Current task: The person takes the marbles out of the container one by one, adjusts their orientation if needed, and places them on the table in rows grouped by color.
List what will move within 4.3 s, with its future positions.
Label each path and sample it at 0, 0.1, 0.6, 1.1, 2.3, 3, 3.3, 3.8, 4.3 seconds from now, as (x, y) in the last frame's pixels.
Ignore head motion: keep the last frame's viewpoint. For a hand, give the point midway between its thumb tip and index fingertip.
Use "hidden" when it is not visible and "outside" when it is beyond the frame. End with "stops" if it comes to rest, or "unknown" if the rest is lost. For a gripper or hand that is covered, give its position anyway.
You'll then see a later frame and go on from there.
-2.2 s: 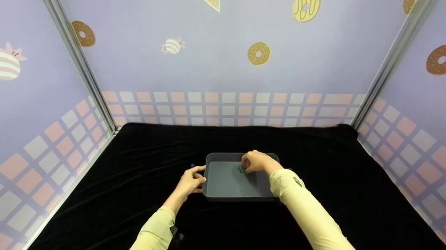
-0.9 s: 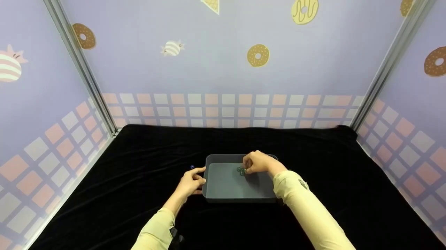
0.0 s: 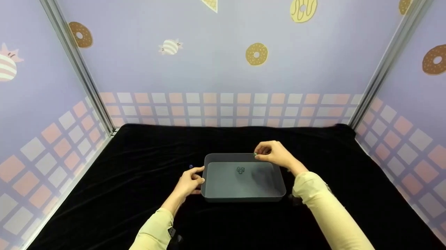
green glass marble: (255, 154) (257, 155) (269, 154) (281, 161) (291, 176) stops
right hand: (252, 153) (255, 153) (266, 153) (278, 160) (288, 174) stops

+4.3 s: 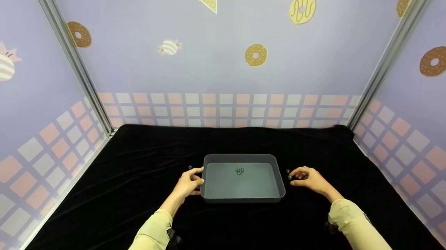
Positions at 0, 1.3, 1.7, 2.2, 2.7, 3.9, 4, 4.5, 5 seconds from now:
right hand: (287, 176) (296, 167) (292, 158) (283, 150) (269, 149) (235, 171) stops

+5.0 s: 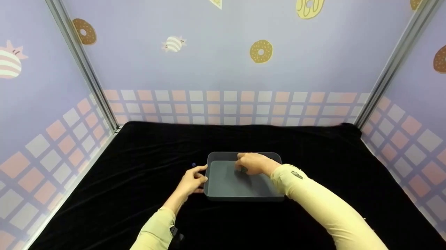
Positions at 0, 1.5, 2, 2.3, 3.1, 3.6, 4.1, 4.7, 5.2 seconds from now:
green glass marble: hidden (241, 166) (248, 152) (256, 147) (280, 155) (289, 168) (294, 177) (295, 183) (296, 183)
right hand: (240, 169) (239, 163) (246, 149) (255, 144) (279, 153) (287, 165) (292, 174) (293, 180) (293, 180)

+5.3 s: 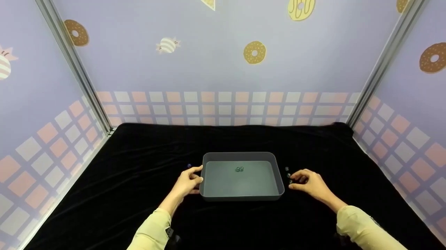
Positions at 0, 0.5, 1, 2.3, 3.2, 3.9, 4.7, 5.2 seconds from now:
right hand: (288, 179) (288, 178) (290, 171) (263, 145) (238, 156) (234, 167) (236, 165) (242, 158)

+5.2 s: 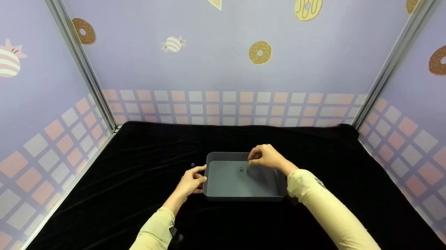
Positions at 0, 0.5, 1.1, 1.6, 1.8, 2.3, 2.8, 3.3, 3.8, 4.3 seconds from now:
green glass marble: (249, 161) (264, 158) (281, 164) (291, 177) (295, 181) (296, 190) stops
right hand: (246, 159) (262, 156) (278, 162) (289, 173) (292, 178) (293, 187) (293, 190) (294, 190) (296, 186) (299, 176)

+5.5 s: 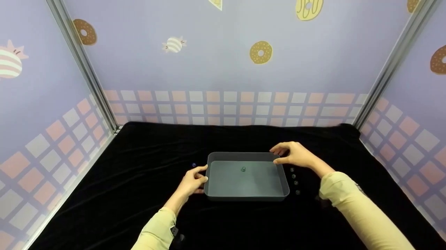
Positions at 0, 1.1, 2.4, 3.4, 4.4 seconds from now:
green glass marble: (243, 169) (243, 169) (245, 172) (251, 152) (285, 170)
right hand: (269, 153) (242, 160) (244, 167) (249, 150) (282, 167)

